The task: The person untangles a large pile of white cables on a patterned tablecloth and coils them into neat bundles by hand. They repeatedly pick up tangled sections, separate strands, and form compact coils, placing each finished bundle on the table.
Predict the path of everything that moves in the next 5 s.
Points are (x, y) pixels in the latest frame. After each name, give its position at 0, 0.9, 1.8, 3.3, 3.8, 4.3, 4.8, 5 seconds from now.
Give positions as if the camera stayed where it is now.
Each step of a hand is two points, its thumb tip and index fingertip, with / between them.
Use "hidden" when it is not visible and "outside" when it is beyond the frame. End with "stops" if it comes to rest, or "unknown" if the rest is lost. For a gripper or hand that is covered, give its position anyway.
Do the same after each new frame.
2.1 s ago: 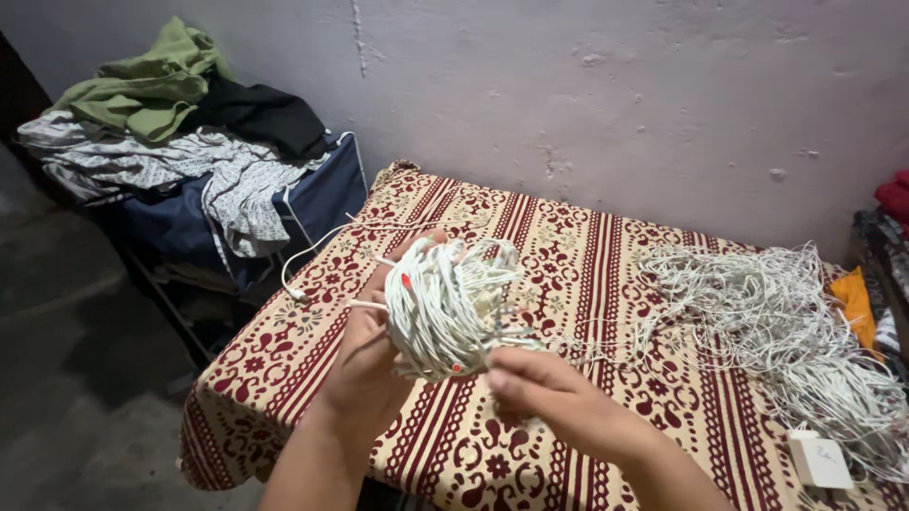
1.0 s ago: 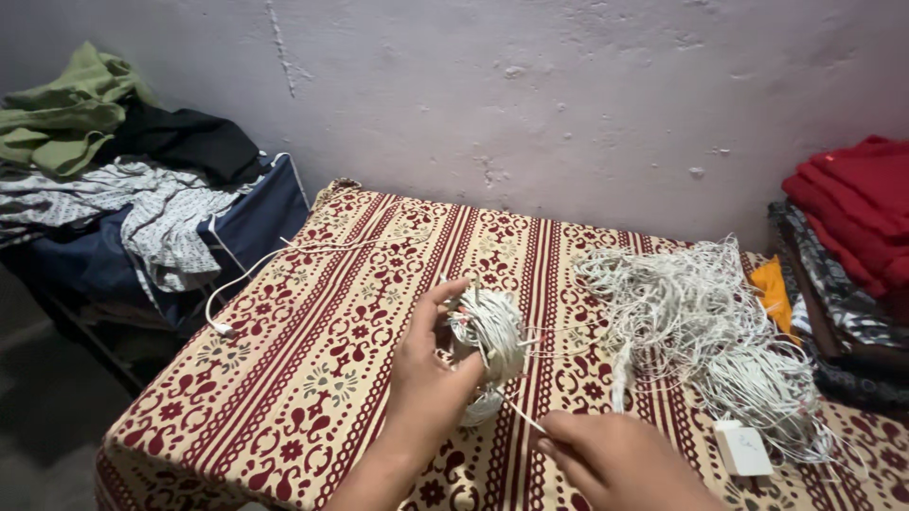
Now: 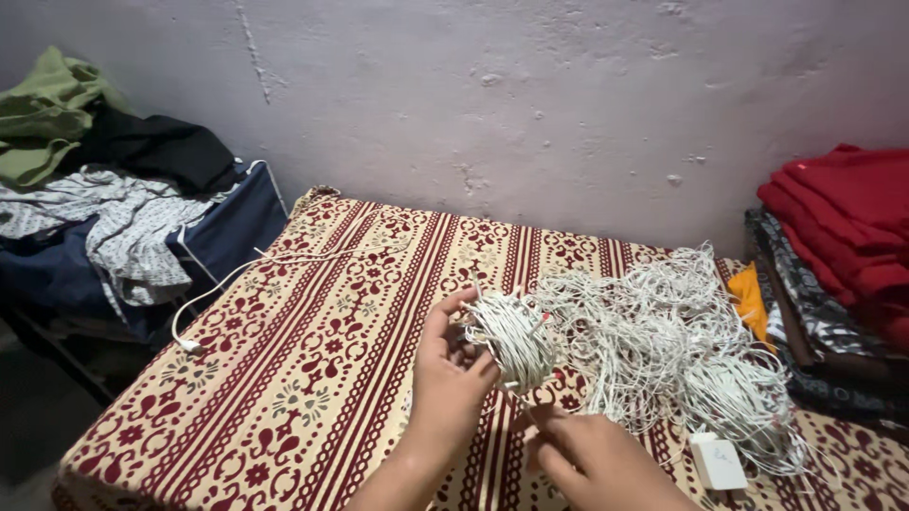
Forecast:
large wound bundle of white string-light cable: (511, 341) (202, 266) (188, 304) (393, 337) (514, 400) (504, 340) (556, 413) (554, 420)
tangled heap of white cable: (614, 329) (597, 309) stops
left hand: (493, 355)/(476, 294) (180, 276)/(199, 273) (162, 314)/(196, 283) (392, 355)/(371, 288) (495, 429)/(492, 321) (496, 363)/(483, 298) (528, 434)/(567, 342) (500, 437)/(552, 330)
right hand: (547, 458)/(543, 446) (624, 335)/(595, 302) (538, 363)/(532, 343) (473, 451)/(478, 437) (530, 358)/(516, 377) (543, 452)/(554, 441) (575, 377)/(588, 362) (574, 372)/(540, 351)

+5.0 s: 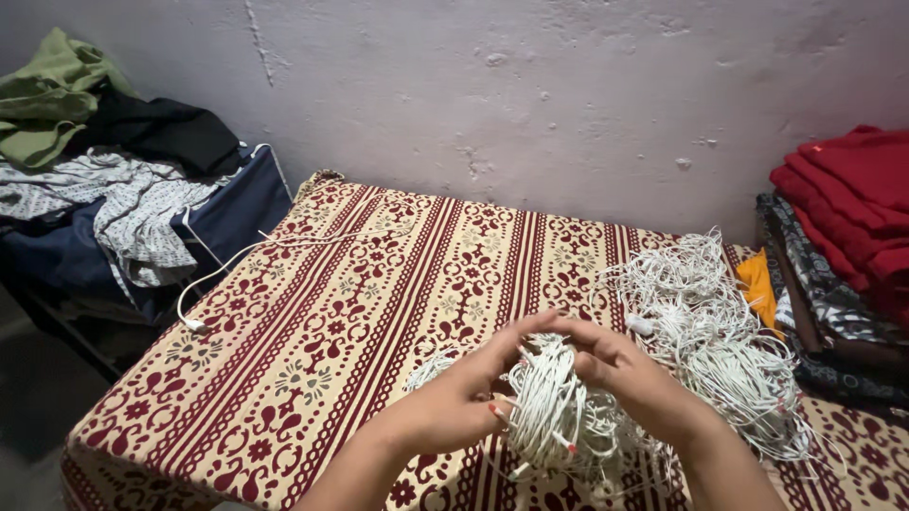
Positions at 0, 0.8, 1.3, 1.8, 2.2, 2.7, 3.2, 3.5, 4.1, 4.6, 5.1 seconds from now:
large wound bundle of white string-light cable: (548, 399) (520, 340) (188, 268) (228, 311) (362, 321) (454, 363) (455, 300) (450, 285) (549, 414) (473, 316) (549, 392)
tangled heap of white cable: (611, 433) (611, 433) (586, 358) (616, 273) (585, 290) stops
left hand: (494, 413)/(548, 309) (524, 367)/(511, 313) (131, 284)/(177, 252) (179, 320)/(220, 292) (344, 329)/(351, 289) (445, 379)/(453, 320) (462, 315)/(430, 276) (460, 309)/(428, 270) (519, 440)/(539, 344) (497, 347)/(445, 282) (526, 424)/(541, 327)
right hand: (570, 351)/(537, 332) (541, 364)/(542, 315) (585, 337)/(576, 334) (641, 296)/(610, 253) (421, 391)/(420, 353) (526, 297)/(515, 303) (500, 403)/(502, 412) (524, 409)/(544, 408) (578, 254)/(575, 285) (513, 406)/(534, 411) (551, 342)/(563, 338)

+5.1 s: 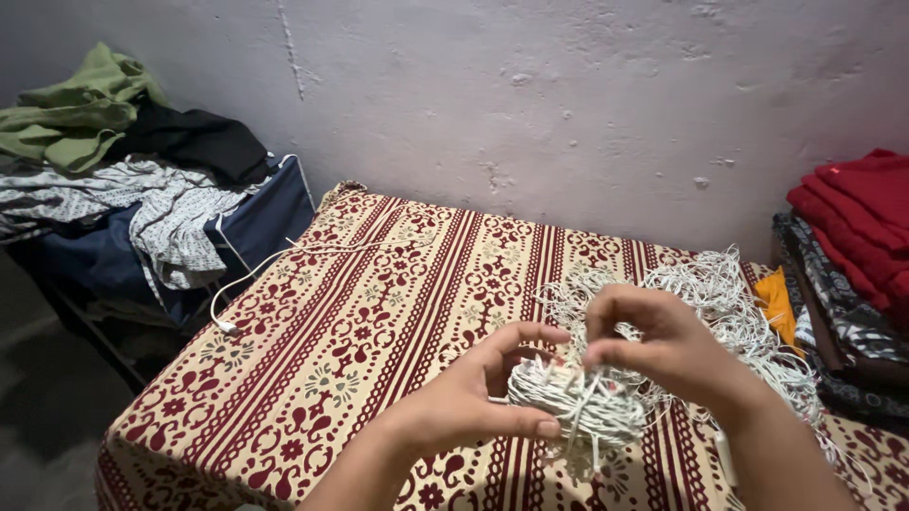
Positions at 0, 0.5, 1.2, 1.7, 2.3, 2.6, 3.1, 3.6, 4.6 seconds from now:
large wound bundle of white string-light cable: (579, 402) (498, 328) (509, 366) (480, 349) (457, 319) (462, 369) (442, 315) (394, 292) (282, 292)
tangled heap of white cable: (604, 305) (604, 305) (604, 305) (582, 354) (537, 349) (577, 284) (563, 330) (595, 311) (598, 319)
left hand: (559, 431)/(569, 338) (522, 347)/(489, 299) (530, 381)/(525, 342) (479, 363)/(474, 327) (435, 293)/(452, 301) (447, 332)/(461, 344) (416, 290)/(448, 287) (361, 277)/(386, 271) (224, 293)/(275, 270)
right hand: (578, 354)/(590, 350) (546, 419)/(537, 398) (528, 357)/(527, 346) (561, 322)/(544, 309) (495, 397)/(497, 339) (584, 330)/(550, 312) (562, 357)/(575, 316) (653, 312)/(626, 307) (656, 308)/(635, 284)

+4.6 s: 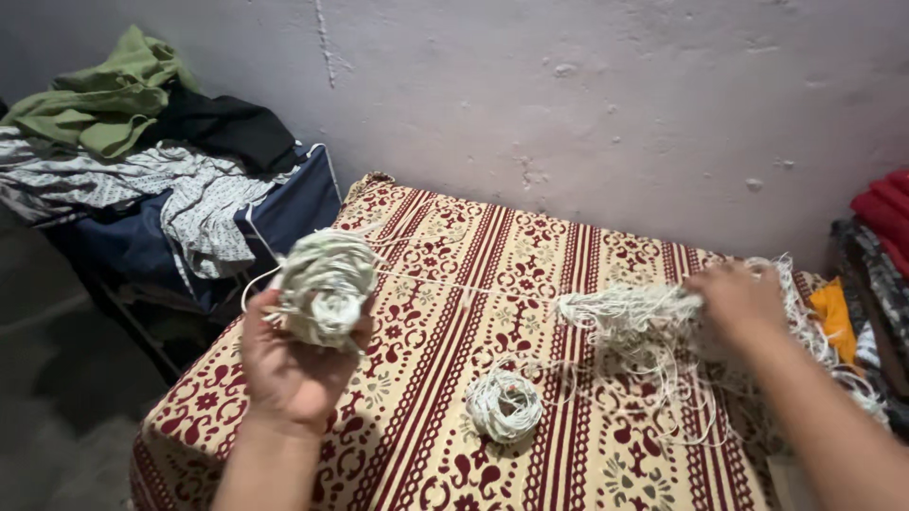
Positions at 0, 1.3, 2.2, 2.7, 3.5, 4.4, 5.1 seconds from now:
large wound bundle of white string-light cable: (327, 287) (367, 315) (393, 345) (474, 357) (566, 398) (547, 371) (572, 412)
tangled heap of white cable: (642, 324) (686, 305) (709, 291) (699, 311) stops
left hand: (272, 288)/(318, 263) (318, 304)/(358, 281) (358, 334)/(378, 307) (449, 359)/(437, 315) (546, 398)/(546, 369) (557, 380)/(541, 350) (550, 405)/(538, 372)
right hand: (704, 314)/(681, 288) (640, 297)/(634, 253) (684, 318)/(662, 264) (493, 410)/(480, 418) (570, 338)/(564, 345) (591, 403)/(608, 398) (573, 344)/(573, 357)

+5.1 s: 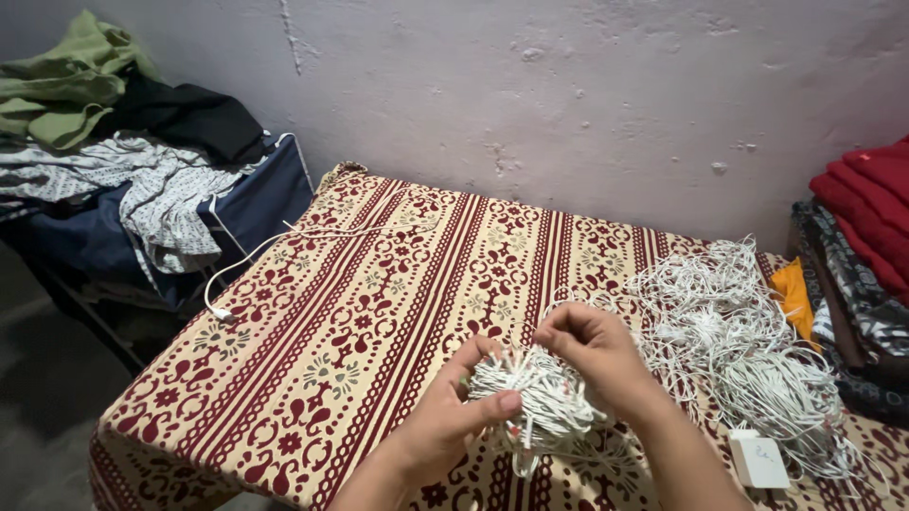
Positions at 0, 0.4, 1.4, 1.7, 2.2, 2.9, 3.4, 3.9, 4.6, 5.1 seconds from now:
large wound bundle of white string-light cable: (535, 399) (486, 316) (461, 306) (345, 291) (372, 318) (338, 324) (346, 320) (416, 336) (469, 316) (514, 360)
tangled heap of white cable: (604, 405) (604, 405) (543, 382) (630, 342) (573, 299) (585, 306) (696, 263) (585, 283) stops
left hand: (512, 392)/(504, 361) (485, 310)/(461, 304) (472, 315)/(444, 289) (345, 283)/(314, 283) (385, 320)/(358, 304) (341, 322)/(314, 328) (350, 326)/(325, 325) (425, 342)/(392, 317) (460, 323)/(452, 292) (513, 365)/(512, 337)
right hand: (540, 332)/(541, 346) (546, 404)/(529, 396) (545, 381)/(542, 355) (667, 327)/(664, 324) (647, 282)/(627, 236) (612, 313)/(605, 291) (726, 275)/(753, 246) (450, 375)/(460, 295) (504, 352)/(494, 362) (523, 324)/(530, 329)

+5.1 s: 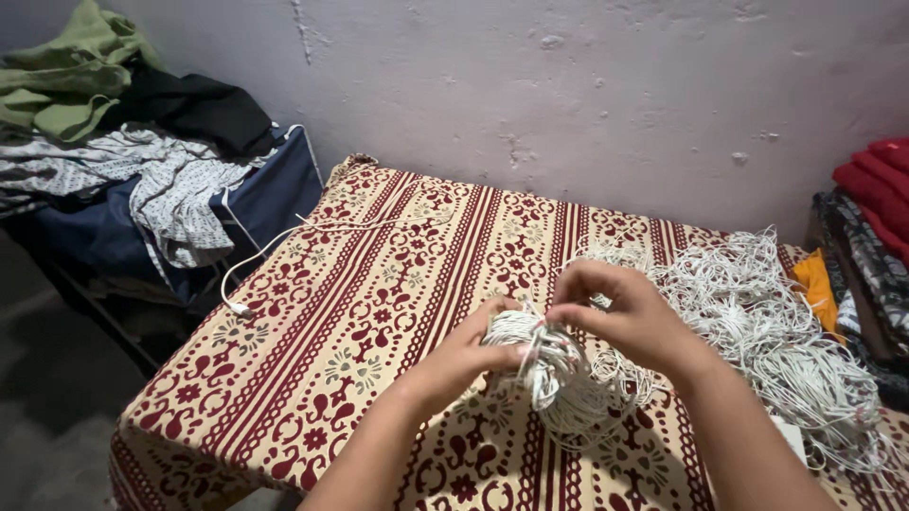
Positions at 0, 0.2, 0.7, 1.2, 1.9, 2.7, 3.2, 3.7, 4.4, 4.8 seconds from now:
large wound bundle of white string-light cable: (537, 351) (533, 343) (444, 279) (279, 289) (414, 302) (516, 363) (469, 287) (227, 289) (416, 281) (501, 370)
tangled heap of white cable: (618, 270) (618, 270) (592, 328) (652, 314) (604, 289) (604, 289) (604, 289) (664, 318) (681, 270) (681, 270)
left hand: (537, 356)/(533, 328) (506, 330)/(516, 308) (435, 279)/(439, 266) (247, 291)/(264, 280) (404, 305)/(409, 277) (496, 366)/(497, 326) (442, 289)/(468, 268) (191, 299)/(216, 281) (392, 286)/(411, 270) (502, 388)/(490, 339)
right hand: (546, 314)/(553, 319) (544, 298)/(539, 310) (522, 368)/(524, 360) (674, 315)/(660, 283) (535, 326)/(520, 249) (532, 332)/(516, 336) (541, 365)/(533, 364) (681, 313)/(671, 287) (470, 383)/(464, 295) (542, 328)/(539, 336)

